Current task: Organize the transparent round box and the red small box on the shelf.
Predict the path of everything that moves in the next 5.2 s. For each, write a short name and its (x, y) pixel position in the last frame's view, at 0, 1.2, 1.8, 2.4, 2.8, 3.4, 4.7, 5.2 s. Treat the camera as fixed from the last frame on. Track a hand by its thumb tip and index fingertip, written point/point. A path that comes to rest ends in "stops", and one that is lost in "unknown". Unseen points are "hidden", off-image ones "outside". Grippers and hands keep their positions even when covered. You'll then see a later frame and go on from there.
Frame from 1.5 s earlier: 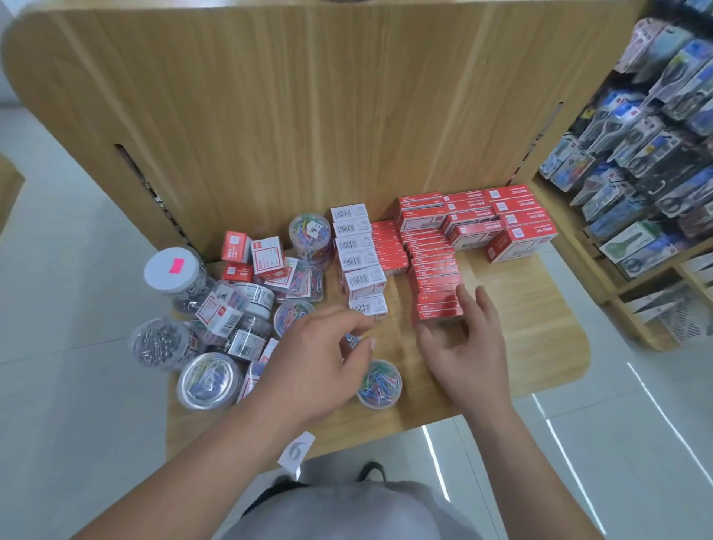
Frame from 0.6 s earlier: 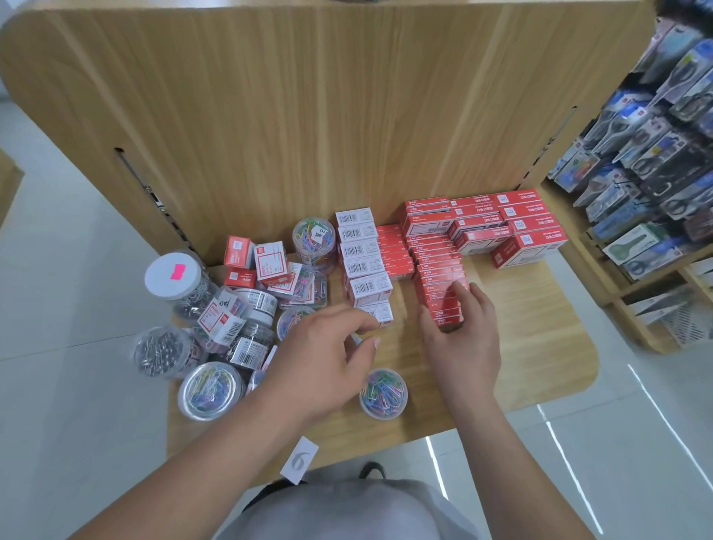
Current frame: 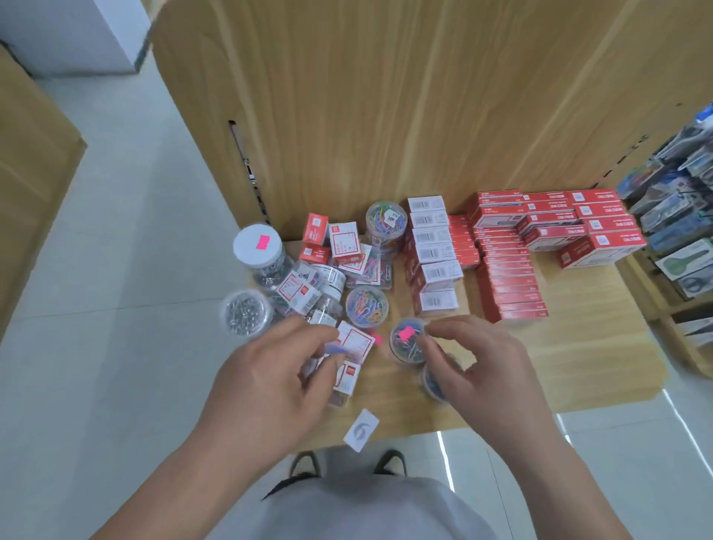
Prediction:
small red and white box: (356, 341) (356, 341) (360, 360) (400, 321) (486, 330) (456, 318) (446, 321) (444, 322)
small red and white box: (345, 376) (345, 376) (346, 391) (367, 391) (402, 345) (423, 331) (445, 292) (445, 292)
clear rectangular clip case with label: hidden (373, 394) (384, 419) stops
left hand: (334, 361)/(341, 344) (309, 426)/(309, 419) (314, 457)/(338, 405) (320, 423)/(351, 375) (393, 363)/(394, 331) (421, 349)/(422, 320) (415, 367)/(414, 352) (370, 325)/(373, 317)
right hand: (424, 339)/(423, 335) (354, 409)/(374, 386) (364, 374)/(381, 380) (396, 340)/(399, 291) (473, 346)/(474, 313) (465, 331)/(469, 298) (454, 317)/(457, 296) (422, 323)/(421, 308)

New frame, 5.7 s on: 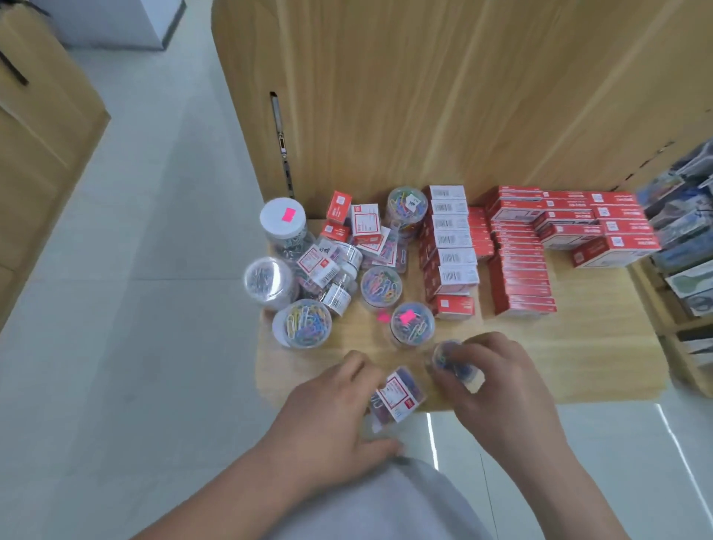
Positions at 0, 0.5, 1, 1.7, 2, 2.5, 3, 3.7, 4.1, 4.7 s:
small red and white box: (339, 207) (339, 207) (339, 207) (339, 207) (334, 202) (334, 207) (359, 182) (475, 287) (457, 295) (499, 349)
small red and white box: (365, 222) (365, 222) (365, 222) (365, 222) (365, 222) (365, 222) (365, 222) (371, 224) (383, 217) (458, 358)
round clear tub of paper clips: (453, 363) (430, 371) (369, 356) stops
clear rectangular clip case with label: (396, 397) (372, 388) (328, 369) (322, 366) stops
left hand: (405, 445)/(384, 390) (368, 422)/(361, 391) (325, 406)/(319, 381) (284, 285)/(272, 251) (255, 245)/(244, 214) (320, 221)/(311, 212) (360, 196)/(363, 172) (379, 234)/(359, 214) (391, 234)/(391, 187) (478, 394)/(474, 336)
right hand: (438, 375)/(446, 367) (409, 390)/(431, 354) (352, 390)/(364, 354) (333, 280)/(336, 268) (317, 204)/(332, 188) (365, 179)/(362, 184) (381, 198)/(389, 165) (476, 298)/(474, 275) (462, 309)/(471, 284) (495, 359)/(512, 349)

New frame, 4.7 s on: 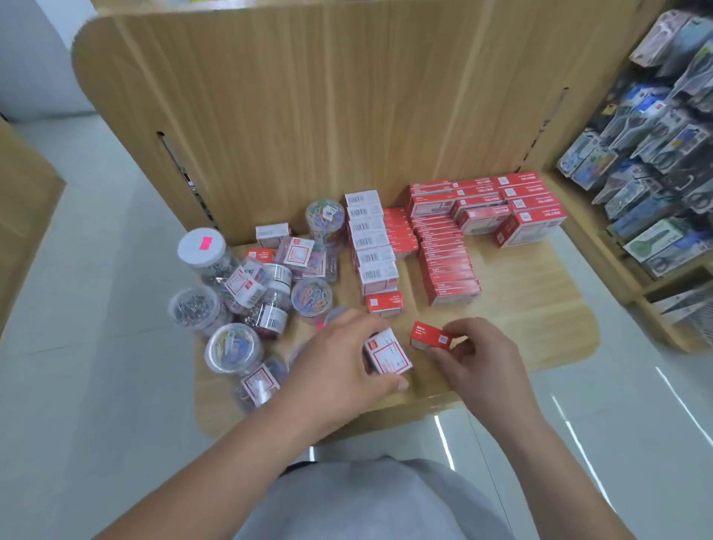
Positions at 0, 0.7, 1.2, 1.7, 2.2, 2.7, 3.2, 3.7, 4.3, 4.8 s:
small red and white box: (430, 336) (440, 325) (434, 329) (400, 323) (389, 318) stops
small red and white box: (388, 352) (403, 357) (368, 300) (382, 291) stops
left hand: (405, 382)/(396, 327) (413, 367)/(413, 335) (364, 311)/(367, 286) (379, 304)/(374, 278) (374, 327)/(354, 312) (374, 310)/(359, 291) (380, 313)/(356, 298) (374, 340)/(349, 297) (280, 318)/(274, 300) (197, 249)/(197, 224)
right hand: (427, 347)/(441, 335) (447, 345)/(442, 315) (438, 339)/(443, 303) (402, 336)/(405, 287) (391, 331)/(388, 312) (396, 305)/(385, 279) (399, 307)/(386, 284) (402, 329)/(399, 300) (331, 281)/(327, 275) (268, 224)/(269, 222)

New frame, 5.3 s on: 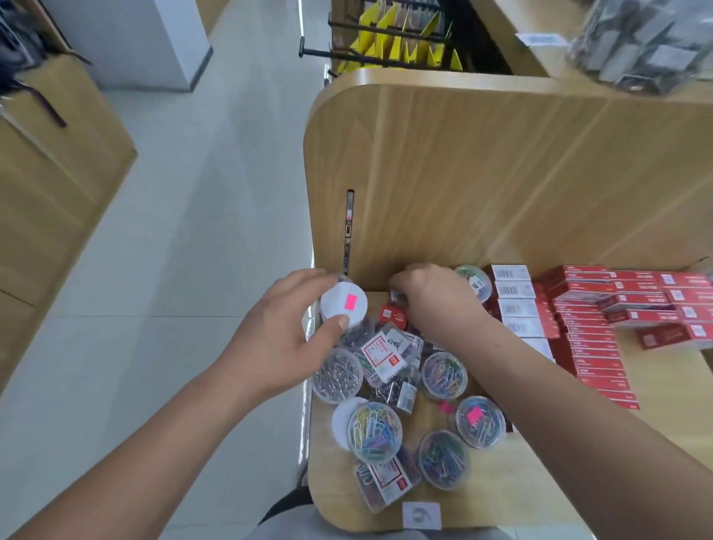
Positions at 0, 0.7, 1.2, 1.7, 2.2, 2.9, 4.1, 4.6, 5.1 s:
small red and white box: (398, 295) (528, 344) (556, 399) (521, 352) (559, 379) (574, 427) (551, 424) stops
small red and white box: (393, 316) (393, 316) (393, 316) (401, 318) (484, 320) (504, 429) (514, 448) (584, 476) (541, 444)
clear rectangular clip case with label: (385, 354) (467, 379) (513, 493) (492, 488) stops
left hand: (341, 319)/(341, 281) (491, 409)/(486, 352) (544, 532)/(511, 488) (384, 316)/(399, 322) (509, 314)/(490, 303) (514, 433)/(519, 413) (520, 450)/(519, 421) (580, 475)/(573, 437) (542, 484)/(512, 459)
right hand: (413, 296)/(400, 297) (545, 348)/(546, 330) (565, 406)/(566, 387) (520, 361)/(512, 331) (562, 391)/(555, 365) (572, 443)/(568, 417) (557, 444)/(560, 411) (588, 488)/(585, 456) (551, 460)/(554, 438)

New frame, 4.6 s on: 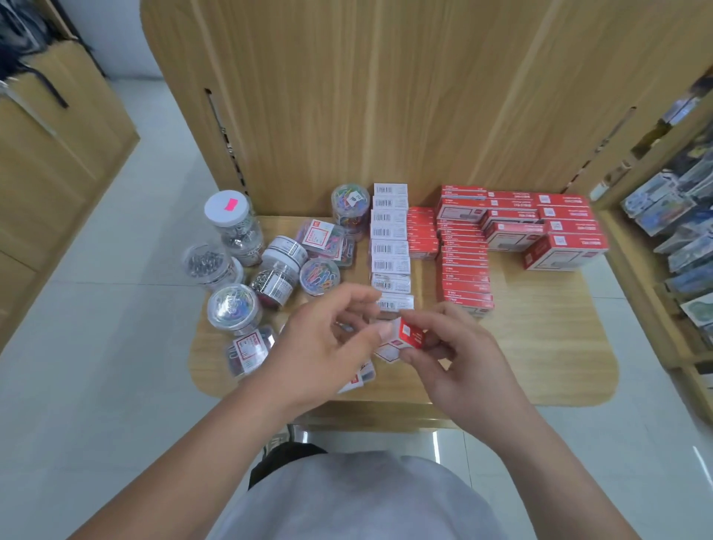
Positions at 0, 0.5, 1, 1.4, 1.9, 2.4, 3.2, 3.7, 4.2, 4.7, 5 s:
small red and white box: (399, 337) (399, 336) (388, 331) (390, 330) (376, 316) stops
round clear tub of paper clips: (320, 276) (320, 276) (320, 276) (320, 276) (320, 276) (320, 276) (320, 276) (320, 276) (312, 284) (346, 247) (344, 245)
clear rectangular clip case with label: (320, 236) (320, 236) (320, 236) (320, 236) (320, 236) (316, 234) (313, 224) (307, 220) stops
left hand: (384, 329)/(382, 297) (370, 350)/(358, 338) (381, 338)/(375, 332) (382, 337)/(369, 333) (271, 266)/(273, 260) (224, 217)/(224, 188) (208, 214)/(210, 194) (217, 214)/(222, 194) (296, 291)/(297, 269) (339, 271)/(334, 255) (336, 267)/(332, 256)
right hand: (406, 351)/(398, 319) (404, 349)/(409, 329) (392, 347)/(392, 331) (397, 351)/(397, 334) (327, 259)/(333, 252) (292, 234)/(305, 229) (299, 242)/(315, 223) (304, 232)/(308, 219) (345, 250)/(347, 244) (366, 289)/(370, 272) (356, 287)/(359, 276)

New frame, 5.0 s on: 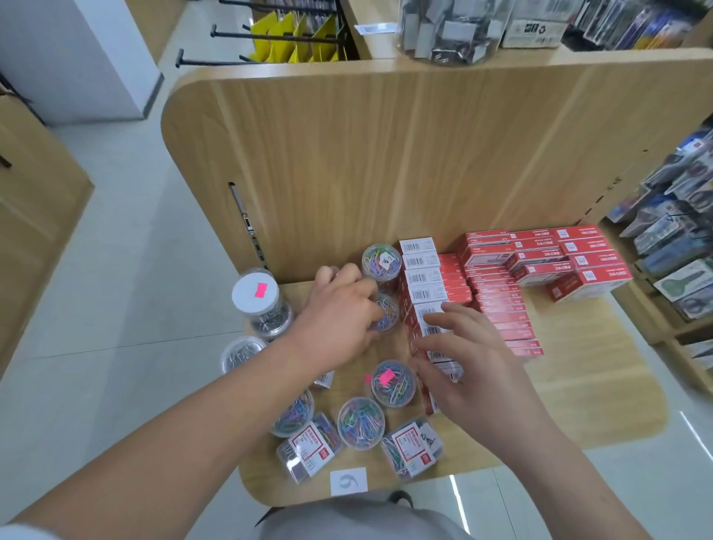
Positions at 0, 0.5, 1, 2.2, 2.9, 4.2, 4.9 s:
small red and white box: (450, 397) (450, 397) (450, 397) (450, 397) (450, 397) (465, 407) (463, 409)
round clear tub of paper clips: (361, 422) (361, 422) (366, 425) (394, 351) stops
round clear paper clip tub with pink sticker: (392, 383) (390, 384) (389, 325) (386, 305) stops
left hand: (380, 336)/(371, 323) (354, 357)/(355, 346) (363, 462)/(348, 433) (402, 359)/(367, 287) (409, 363)/(364, 294) (458, 413)/(440, 399) (458, 417)/(438, 389)
right hand: (416, 364)/(417, 351) (393, 414)/(401, 389) (384, 351)/(385, 310) (434, 307)/(432, 287) (450, 309)/(445, 294) (468, 418)/(461, 412) (470, 413)/(455, 388)

